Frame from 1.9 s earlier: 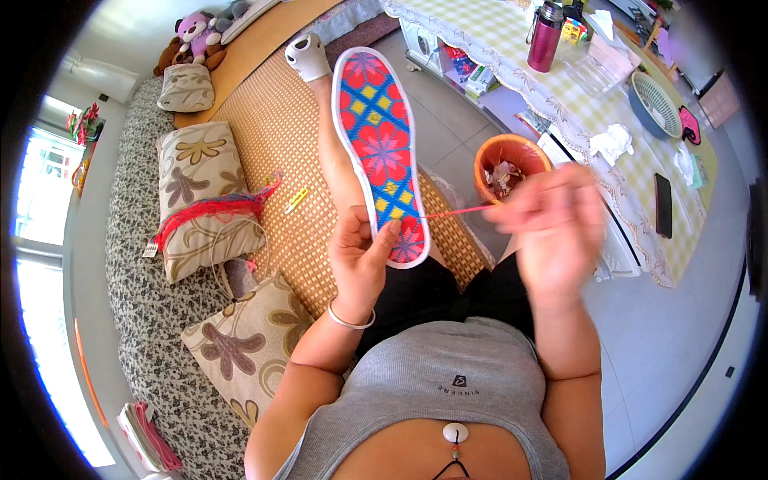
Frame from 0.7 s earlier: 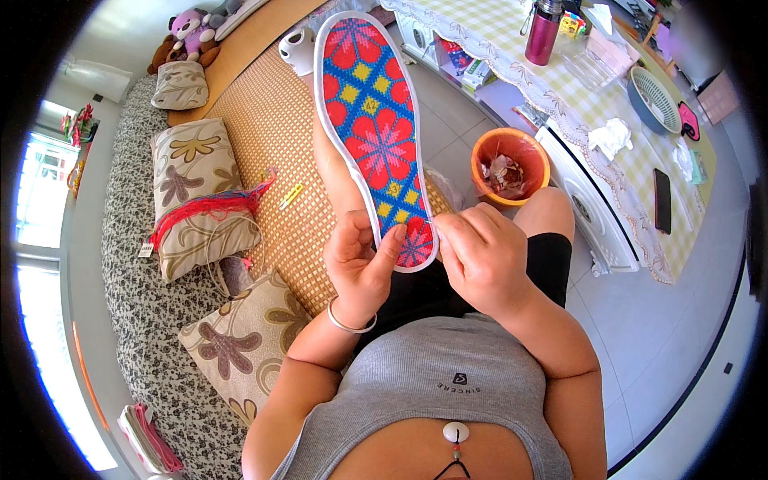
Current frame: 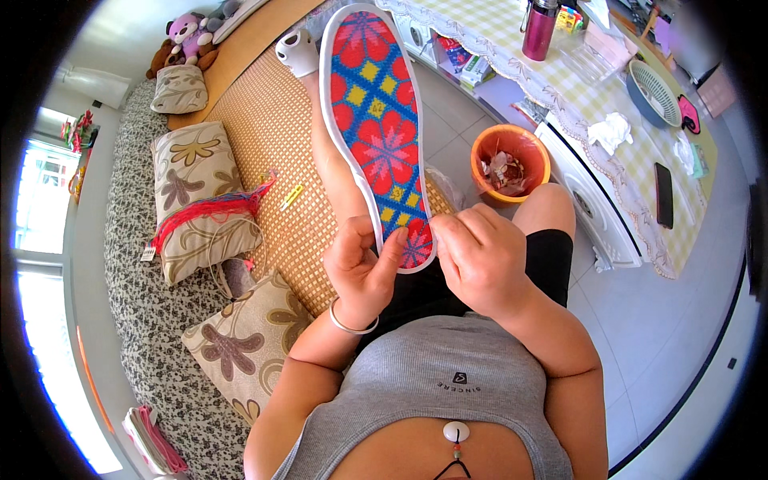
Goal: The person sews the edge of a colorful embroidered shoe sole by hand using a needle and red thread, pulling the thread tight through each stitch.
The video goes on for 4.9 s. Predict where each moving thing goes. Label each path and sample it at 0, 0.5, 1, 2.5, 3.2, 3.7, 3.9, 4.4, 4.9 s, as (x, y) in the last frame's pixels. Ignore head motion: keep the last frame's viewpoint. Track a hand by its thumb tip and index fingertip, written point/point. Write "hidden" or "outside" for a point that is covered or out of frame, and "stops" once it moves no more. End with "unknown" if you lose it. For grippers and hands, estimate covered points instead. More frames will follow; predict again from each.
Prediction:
colorful embroidered shoe insole: (385, 144) (410, 147) (370, 161) (382, 162) (368, 154) (357, 187) (392, 167) (394, 168) (414, 116)
sewing needle with red thread: (430, 223) (435, 224) (440, 226) (443, 225) (435, 243) (432, 273) (416, 278) (531, 232) (600, 199)
left hand: (402, 233)/(388, 228) (408, 239)/(394, 239) (421, 235)/(416, 213) (425, 239)/(421, 217) (415, 237)/(410, 215) (416, 242)/(418, 233) (421, 246)/(426, 225) (433, 241)/(441, 215) (443, 184)/(448, 167)
right hand: (444, 238)/(445, 227) (441, 239)/(441, 231) (454, 235)/(456, 227) (455, 230)/(460, 224) (448, 228)/(456, 215) (442, 233)/(434, 239) (445, 226)/(440, 234) (478, 191)/(474, 200) (628, 188)/(627, 188)

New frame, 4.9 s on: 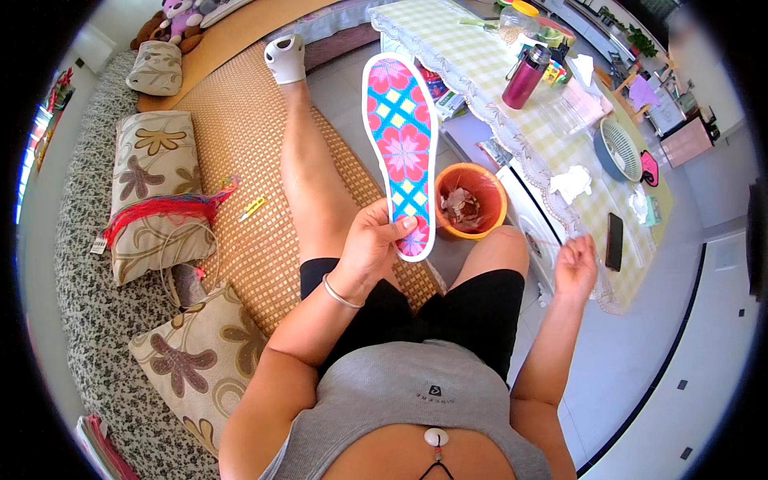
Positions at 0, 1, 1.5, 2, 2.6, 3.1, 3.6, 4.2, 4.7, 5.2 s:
colorful embroidered shoe insole: (403, 152) (409, 132) (417, 134) (419, 124) (416, 127) (403, 132) (415, 132) (388, 139) stops
sewing needle with red thread: (557, 245) hidden hidden hidden hidden hidden (429, 178) (405, 181) stops
left hand: (421, 223)/(426, 207) (397, 162)/(411, 171) (396, 164)/(412, 175) (412, 182)/(417, 177) (415, 184)/(417, 178) (416, 181)/(417, 171) (404, 177)/(413, 174) (387, 178)/(394, 184) (397, 177)/(405, 183) (401, 178)/(410, 181)
right hand: (584, 237)/(583, 237) (435, 185)/(437, 185) (434, 189)/(439, 189) (442, 181)/(449, 183) (442, 178)/(446, 179) (428, 187)/(433, 191) (438, 180)/(437, 176) (413, 195)/(419, 184) stops

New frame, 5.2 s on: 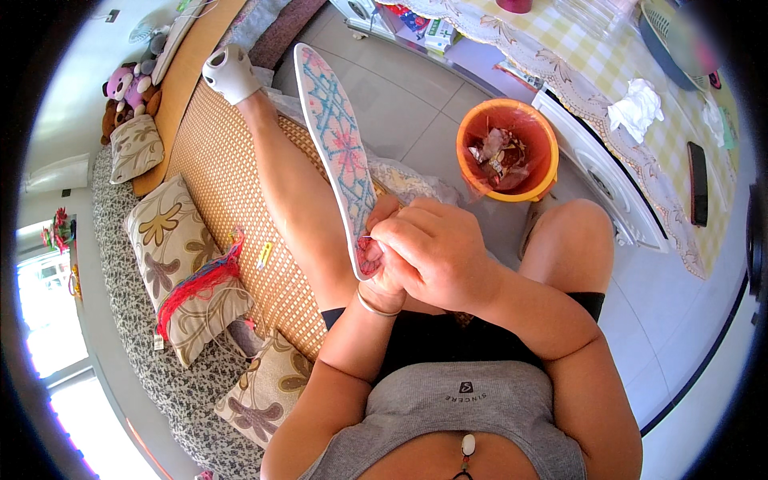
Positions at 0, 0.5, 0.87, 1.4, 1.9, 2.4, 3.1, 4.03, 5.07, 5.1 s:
colorful embroidered shoe insole: (341, 156) (348, 159) (352, 159) (354, 158) (355, 158) (363, 145) (365, 140) (388, 160) (373, 143) (375, 141)
sewing needle with red thread: (367, 238) (366, 238) (362, 238) (363, 237) (364, 236) (405, 205) hidden (387, 222) hidden hidden
left hand: (378, 203)/(394, 202) (382, 201)/(399, 196) (383, 200)/(401, 192) (381, 203)/(402, 191) (380, 205)/(403, 189) (371, 216)/(390, 193) (395, 210)/(393, 186) (401, 206)/(413, 214) (372, 199)/(389, 191) (377, 202)/(389, 192)
right hand: (391, 247)/(383, 234) (386, 247)/(379, 236) (381, 248)/(377, 236) (383, 247)/(378, 235) (386, 246)/(379, 235) (410, 212)/(405, 207) (421, 195)/(416, 193) (402, 231)/(404, 223) (414, 208)/(413, 210) (414, 206)/(412, 206)

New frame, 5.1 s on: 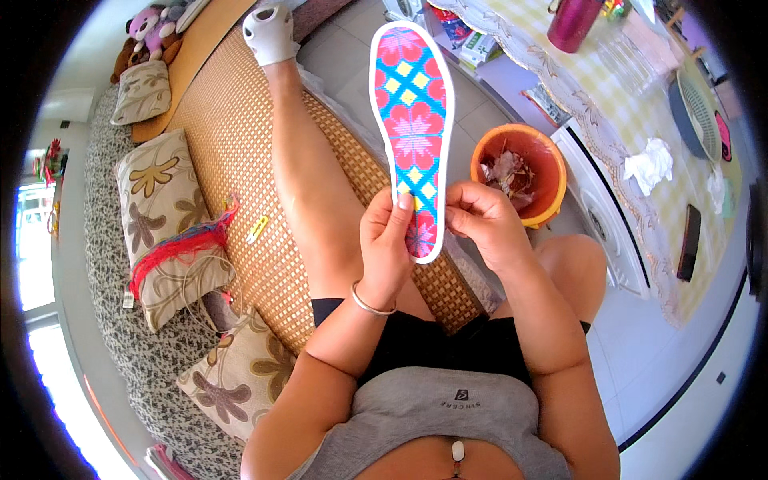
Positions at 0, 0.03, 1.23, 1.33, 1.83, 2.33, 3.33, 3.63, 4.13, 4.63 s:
colorful embroidered shoe insole: (414, 139) (417, 138) (410, 137) (400, 133) (390, 133) (388, 135) (435, 133) (402, 134) (420, 138) (365, 150)
sewing needle with red thread: hidden hidden (482, 196) (493, 196) (572, 191) (443, 202) hidden hidden hidden (560, 195)
left hand: (401, 194)/(417, 190) (406, 198)/(418, 191) (437, 210)/(434, 197) (430, 206)/(428, 195) (428, 206)/(424, 192) (431, 210)/(423, 194) (433, 213)/(427, 200) (436, 214)/(432, 188) (445, 224)/(443, 195) (392, 220)/(397, 214)
right hand: (441, 212)/(439, 213) (442, 210)/(439, 210) (483, 197)/(479, 193) (552, 178)/(541, 178) (601, 180)/(600, 168) (456, 210)/(457, 205) (451, 209)/(457, 204) (464, 199)/(458, 193) (489, 168)/(480, 167) (594, 156)/(592, 149)

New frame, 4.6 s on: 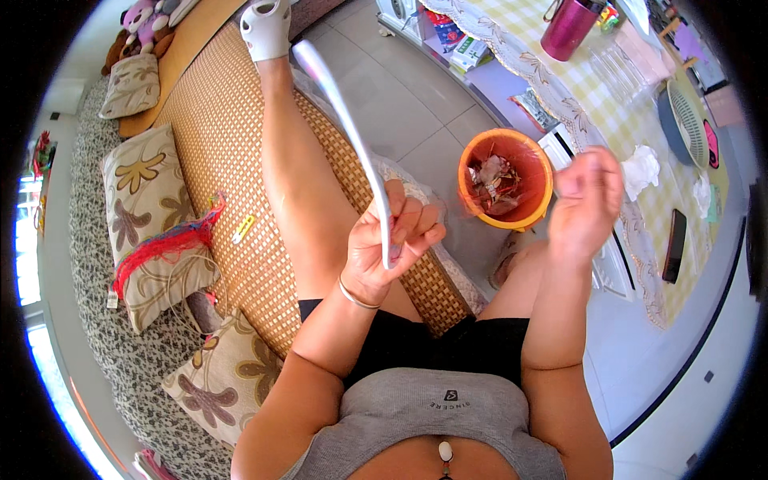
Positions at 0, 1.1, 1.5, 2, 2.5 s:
colorful embroidered shoe insole: (360, 150) (364, 159) (412, 144) (407, 142) (406, 141)
sewing needle with red thread: (550, 198) (407, 239) hidden hidden hidden
left hand: (385, 220)/(390, 215) (394, 214)/(390, 232) (415, 220)/(426, 197) (422, 218)/(421, 193) (422, 218)/(420, 192)
right hand: (584, 161)/(582, 155) (426, 249)/(428, 236) (437, 217)/(434, 209) (442, 201)/(438, 200) (439, 209)/(435, 202)

